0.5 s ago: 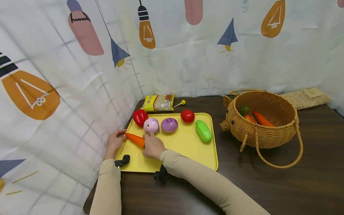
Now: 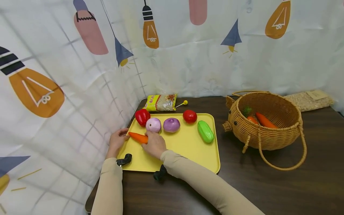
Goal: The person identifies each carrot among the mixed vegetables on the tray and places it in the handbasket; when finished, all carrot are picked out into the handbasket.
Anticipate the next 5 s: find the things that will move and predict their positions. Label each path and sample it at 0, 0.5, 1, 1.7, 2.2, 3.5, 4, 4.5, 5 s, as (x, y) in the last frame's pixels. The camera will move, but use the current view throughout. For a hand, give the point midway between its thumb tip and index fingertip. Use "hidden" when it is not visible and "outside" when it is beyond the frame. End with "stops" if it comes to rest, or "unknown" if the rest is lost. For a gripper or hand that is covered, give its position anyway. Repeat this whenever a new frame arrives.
orange toy carrot: (139, 138) (145, 131) (163, 125) (201, 106) (230, 94) (268, 104) (263, 108) (257, 111) (253, 120)
right hand: (137, 141) (142, 134) (162, 126) (206, 105) (238, 93) (275, 100) (266, 103) (257, 106) (257, 103)

